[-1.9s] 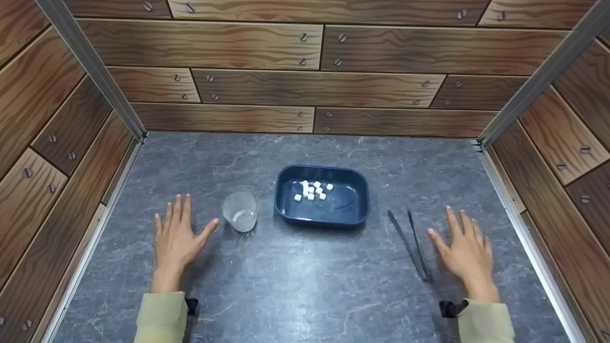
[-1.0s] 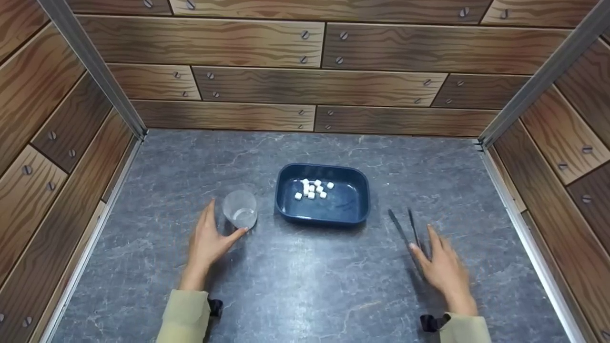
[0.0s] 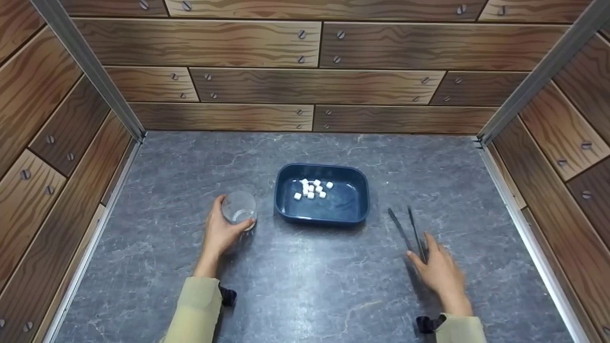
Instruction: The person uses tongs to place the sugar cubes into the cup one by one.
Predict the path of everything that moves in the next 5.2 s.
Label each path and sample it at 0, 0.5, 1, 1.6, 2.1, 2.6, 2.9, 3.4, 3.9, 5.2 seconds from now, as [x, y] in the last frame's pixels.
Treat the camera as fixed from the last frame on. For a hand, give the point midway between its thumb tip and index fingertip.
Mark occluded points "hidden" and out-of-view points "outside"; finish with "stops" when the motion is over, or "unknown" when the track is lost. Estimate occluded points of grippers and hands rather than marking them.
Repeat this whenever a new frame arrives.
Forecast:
clear plastic cup: [239, 210] [239, 210] [239, 209] [239, 209] [240, 209] [241, 207] [241, 208] [246, 210] [251, 211] [252, 212]
black tongs: [411, 237] [409, 238] [405, 238] [404, 239] [407, 241] [410, 239] [409, 238] [408, 223] [381, 208] [344, 198]
left hand: [250, 210] [250, 211] [250, 211] [250, 211] [251, 210] [253, 208] [253, 208] [259, 210] [265, 211] [265, 212]
right hand: [421, 244] [419, 251] [414, 255] [411, 261] [418, 266] [424, 256] [426, 253] [423, 239] [397, 223] [364, 211]

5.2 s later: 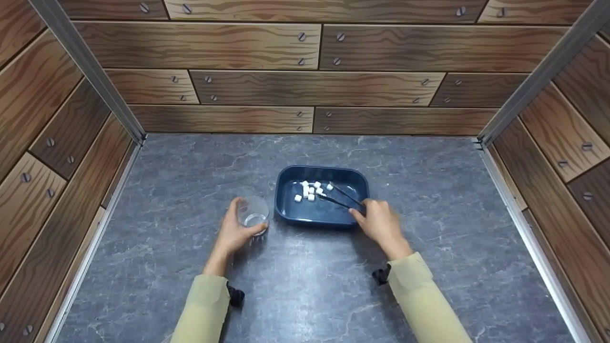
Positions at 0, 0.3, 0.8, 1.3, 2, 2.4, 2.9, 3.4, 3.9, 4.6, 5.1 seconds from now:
black tongs: [344, 200] [344, 202] [342, 203] [340, 203] [341, 202] [341, 202] [327, 199] [299, 205] [282, 210] [315, 202] [328, 202]
white sugar cube: [323, 195] [323, 195] [323, 195] [322, 196] [324, 194] [323, 192] [308, 188] [277, 193] [260, 201] hidden hidden
right hand: [364, 213] [361, 214] [361, 216] [360, 215] [361, 215] [359, 213] [347, 211] [322, 219] [308, 225] [335, 215] [350, 216]

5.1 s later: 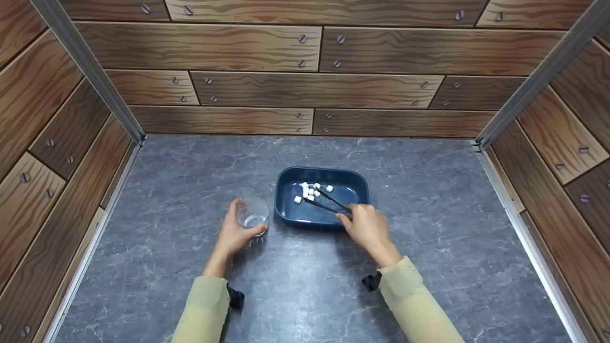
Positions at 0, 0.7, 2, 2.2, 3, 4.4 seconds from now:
black tongs: [328, 203] [329, 208] [325, 205] [325, 205] [326, 206] [315, 199]
white sugar cube: [311, 197] [311, 197] [308, 200] [308, 200] [311, 197] [294, 188]
right hand: [350, 218] [349, 220] [346, 218] [347, 218] [349, 218] [337, 216]

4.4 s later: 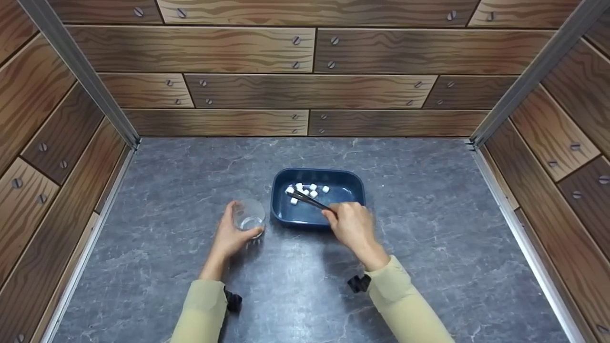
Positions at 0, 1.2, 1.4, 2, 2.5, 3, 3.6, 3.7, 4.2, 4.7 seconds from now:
black tongs: [311, 200] [293, 205] [311, 202] [334, 199] [338, 199] stops
white sugar cube: [290, 190] [244, 225] stops
right hand: [333, 216] [318, 220] [331, 216] [353, 215] [359, 213] stops

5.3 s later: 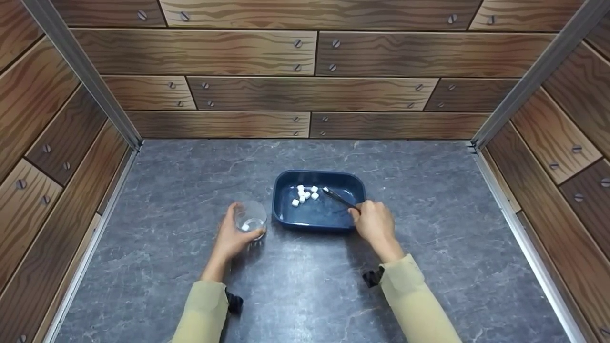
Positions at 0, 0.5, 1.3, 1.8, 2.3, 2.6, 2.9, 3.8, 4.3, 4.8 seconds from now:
black tongs: [342, 199] [328, 202] [280, 219] [297, 211] [320, 206] [330, 205] [335, 206] [330, 206] stops
white sugar cube: [326, 189] [309, 190] [257, 210] [254, 227] stops
right hand: [360, 214] [347, 217] [307, 236] [320, 229] [340, 222] [349, 220] [353, 217] [351, 221] [350, 216] [351, 214]

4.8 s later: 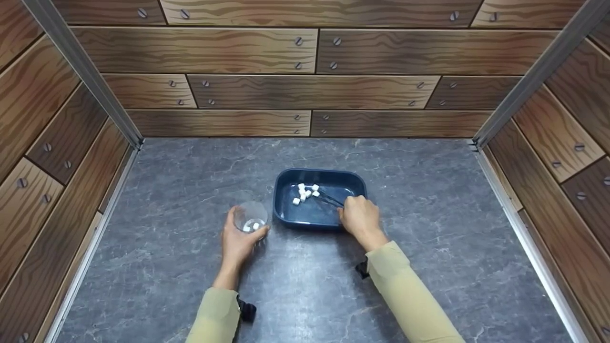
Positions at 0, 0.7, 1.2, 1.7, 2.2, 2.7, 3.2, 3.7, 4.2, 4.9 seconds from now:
black tongs: [330, 200] [333, 201] [334, 202] [328, 202] [308, 206] [287, 213] [289, 211] [310, 208] [319, 212] [319, 215]
white sugar cube: [315, 193] [318, 192] [316, 191] [310, 190] [287, 195] [264, 204] [261, 224] stops
right hand: [352, 212] [354, 214] [352, 216] [348, 214] [331, 220] [313, 231] [312, 229] [330, 220] [340, 222] [341, 228]

